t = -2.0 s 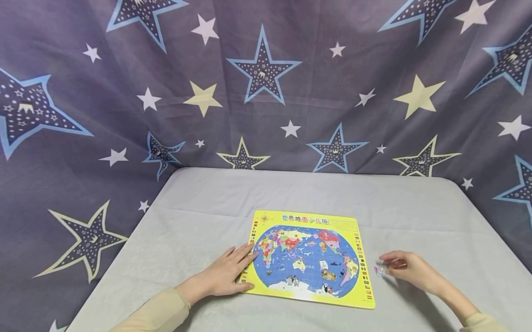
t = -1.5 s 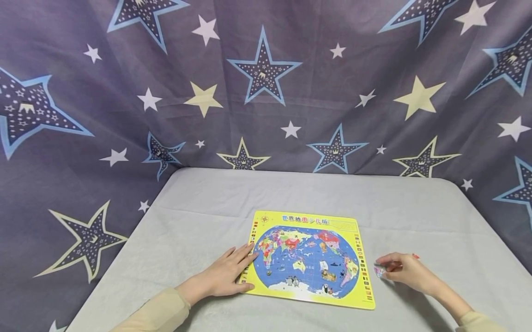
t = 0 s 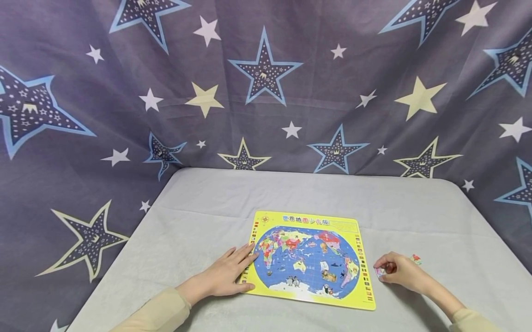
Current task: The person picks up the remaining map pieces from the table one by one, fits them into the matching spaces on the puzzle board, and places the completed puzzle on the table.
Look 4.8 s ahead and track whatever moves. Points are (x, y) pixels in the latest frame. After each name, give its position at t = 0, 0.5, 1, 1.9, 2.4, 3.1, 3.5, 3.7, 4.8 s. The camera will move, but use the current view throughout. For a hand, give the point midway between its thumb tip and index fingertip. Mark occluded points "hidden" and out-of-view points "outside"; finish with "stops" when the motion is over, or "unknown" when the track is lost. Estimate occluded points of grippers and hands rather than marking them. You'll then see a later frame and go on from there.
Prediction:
small purple and white map puzzle piece: (381, 272) (380, 272) (380, 272) (377, 270) (369, 266) (348, 260) (336, 258) (328, 257) (301, 256)
right hand: (369, 273) (369, 273) (370, 274) (367, 268) (361, 263) (341, 258) (328, 255) (322, 254) (295, 253)

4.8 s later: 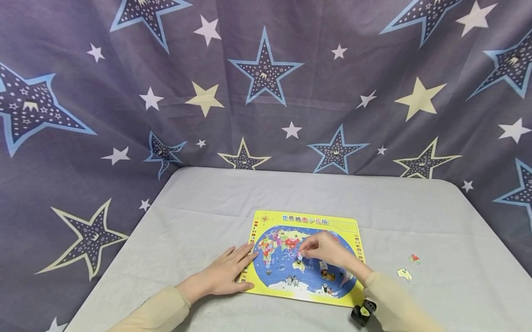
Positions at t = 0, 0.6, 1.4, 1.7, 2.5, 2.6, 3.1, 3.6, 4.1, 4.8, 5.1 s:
small purple and white map puzzle piece: (300, 255) (285, 255) (270, 258) (268, 259) (267, 262) stops
right hand: (294, 253) (280, 253) (266, 255) (265, 256) (263, 258) (263, 258) stops

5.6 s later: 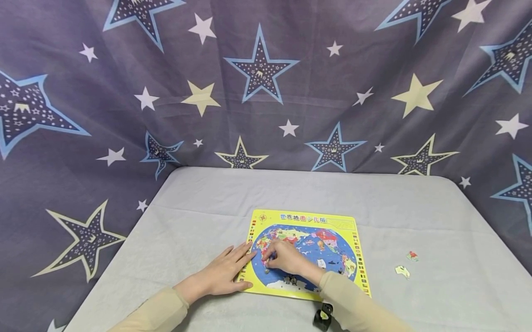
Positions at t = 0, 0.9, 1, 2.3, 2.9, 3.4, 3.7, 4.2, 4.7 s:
right hand: (259, 261) (269, 258) (272, 258) (316, 249) (337, 248) (353, 247) (366, 244) (383, 240) (400, 244)

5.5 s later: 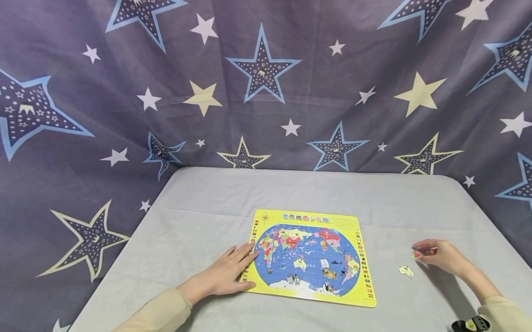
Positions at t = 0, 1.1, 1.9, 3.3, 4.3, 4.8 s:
small red and green map puzzle piece: (416, 255) (417, 254) (417, 254) (412, 253) (388, 246) (370, 243)
right hand: (409, 253) (409, 256) (408, 255) (404, 251) (381, 243) (366, 241)

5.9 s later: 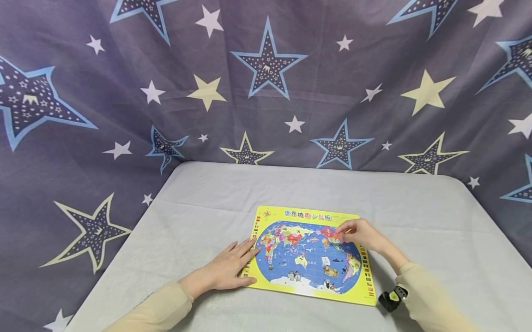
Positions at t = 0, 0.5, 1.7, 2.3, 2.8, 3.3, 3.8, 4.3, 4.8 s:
small red and green map puzzle piece: (337, 238) (322, 239) (291, 243) (280, 245) (273, 247) (270, 248) stops
right hand: (332, 235) (317, 237) (285, 241) (275, 244) (270, 244) (266, 246) stops

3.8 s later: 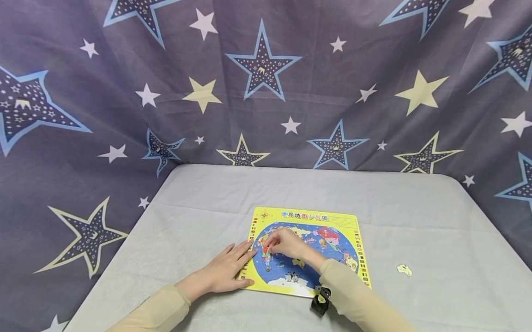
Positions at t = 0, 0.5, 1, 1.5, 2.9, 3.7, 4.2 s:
right hand: (261, 248) (261, 248) (261, 249) (260, 250) (262, 250) (273, 247) (284, 244)

